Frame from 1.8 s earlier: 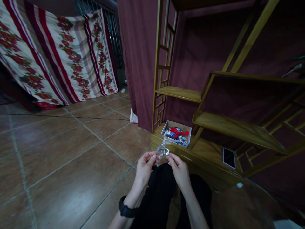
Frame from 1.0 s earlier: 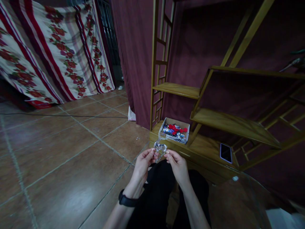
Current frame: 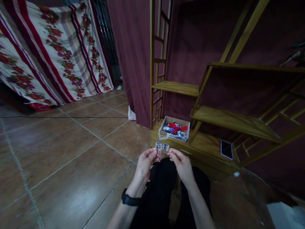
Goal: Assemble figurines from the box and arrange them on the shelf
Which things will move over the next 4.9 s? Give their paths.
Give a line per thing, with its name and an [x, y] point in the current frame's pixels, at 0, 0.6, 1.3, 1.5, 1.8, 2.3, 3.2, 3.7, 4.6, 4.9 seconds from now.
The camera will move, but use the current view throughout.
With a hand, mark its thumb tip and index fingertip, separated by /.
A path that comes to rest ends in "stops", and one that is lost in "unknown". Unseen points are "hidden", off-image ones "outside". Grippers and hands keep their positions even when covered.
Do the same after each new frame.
clear glass deer figurine: [162, 147] [165, 145] [170, 150] [172, 154] [174, 157] [175, 157] [160, 150] [160, 150] [165, 148] [165, 149]
left hand: [158, 151]/[159, 150] [160, 152]/[161, 151] [165, 164]/[165, 165] [166, 167]/[167, 167] [169, 169]/[168, 170] [168, 168]/[167, 168] [158, 155]/[159, 154] [158, 156]/[159, 154] [161, 157]/[162, 155] [162, 157]/[164, 157]
right hand: [172, 154]/[169, 149] [172, 152]/[170, 147] [166, 154]/[166, 146] [168, 157]/[168, 147] [169, 158]/[170, 149] [174, 157]/[174, 150] [169, 157]/[166, 151] stops

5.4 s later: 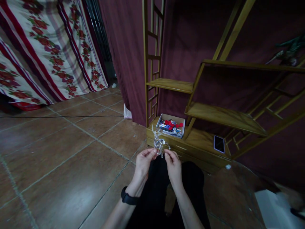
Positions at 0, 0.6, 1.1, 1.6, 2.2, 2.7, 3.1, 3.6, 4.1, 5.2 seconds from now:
clear glass deer figurine: [159, 143] [164, 143] [165, 144] [170, 144] [178, 145] [183, 147] [184, 148] [184, 144] [183, 145] [180, 146]
left hand: [157, 152]/[157, 150] [163, 154]/[162, 151] [164, 154]/[163, 148] [165, 152]/[165, 145] [172, 158]/[175, 150] [175, 162]/[177, 158] [177, 162]/[180, 159] [179, 156]/[180, 150] [178, 150]/[178, 146] [176, 149]/[176, 148]
right hand: [167, 154]/[165, 150] [167, 154]/[164, 150] [169, 153]/[165, 150] [172, 153]/[169, 150] [176, 154]/[175, 151] [178, 157]/[178, 153] [181, 157]/[180, 153] [182, 156]/[181, 152] [181, 156]/[179, 151] [190, 158]/[186, 154]

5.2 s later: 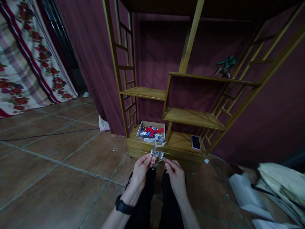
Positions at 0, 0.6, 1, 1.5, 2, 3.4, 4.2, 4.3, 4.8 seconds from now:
clear glass deer figurine: [157, 154] [168, 141] [188, 118] [220, 60] [206, 57] [202, 62] stops
left hand: [154, 158]/[154, 157] [165, 150]/[162, 146] [186, 127]/[184, 125] [215, 69]/[213, 67] [203, 64]/[201, 62] [201, 67]/[198, 66] [171, 148]/[172, 152] [165, 149]/[165, 152] [145, 135]/[146, 136]
right hand: [168, 164]/[165, 160] [179, 153]/[175, 150] [199, 131]/[195, 127] [228, 70]/[226, 69] [211, 66]/[211, 64] [208, 72]/[207, 71] [190, 135]/[185, 134] [180, 148]/[177, 148] [164, 146]/[161, 147]

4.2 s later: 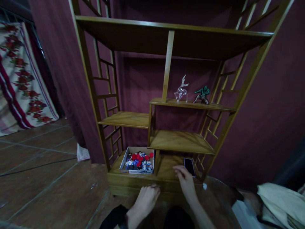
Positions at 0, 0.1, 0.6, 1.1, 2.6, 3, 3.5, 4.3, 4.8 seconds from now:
left hand: [159, 191]/[159, 196] [151, 193]/[152, 196] [129, 170]/[130, 170] [129, 160]/[130, 159] [125, 161]/[125, 160] [127, 159]/[128, 159] stops
right hand: [178, 171]/[174, 170] [170, 188]/[166, 187] [151, 184]/[148, 184] [147, 165]/[143, 164] [146, 165]/[143, 164] [141, 170]/[143, 167] [144, 159]/[147, 158] [149, 163]/[147, 163] [146, 164]/[145, 163]

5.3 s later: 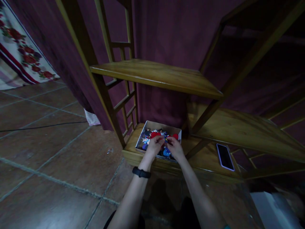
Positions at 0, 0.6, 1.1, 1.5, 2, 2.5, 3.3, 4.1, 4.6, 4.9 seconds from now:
small blue and white figurine: hidden hidden hidden hidden [166, 149] [165, 143] stops
left hand: [165, 140]/[165, 139] [156, 141]/[157, 135] [157, 138]/[152, 136] [157, 141]/[153, 136] [161, 140]/[156, 138] [166, 143]/[163, 140] [167, 143]/[166, 140] [165, 142]/[163, 142] stops
right hand: [165, 143]/[166, 139] [167, 152]/[168, 146] [174, 143]/[173, 137] [168, 153]/[167, 151] [167, 149]/[167, 147] [167, 143]/[166, 139] [170, 139]/[170, 137] [168, 141]/[167, 135] stops

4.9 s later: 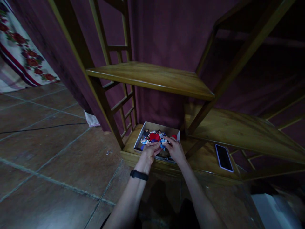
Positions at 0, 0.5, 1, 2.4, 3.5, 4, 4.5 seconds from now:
small blue and white figurine: [163, 142] [164, 143] [163, 145] [161, 144] [173, 167] [173, 168] [169, 161]
left hand: [161, 143]/[160, 143] [162, 145]/[160, 144] [162, 146]/[160, 145] [164, 146]/[162, 145] [174, 168]/[172, 167] [174, 167]/[171, 166] [167, 162]/[169, 161]
right hand: [165, 144]/[163, 137] [166, 145]/[164, 139] [166, 146]/[163, 140] [164, 146]/[163, 143] [179, 168]/[175, 163] [179, 170]/[177, 167] [174, 164]/[173, 162]

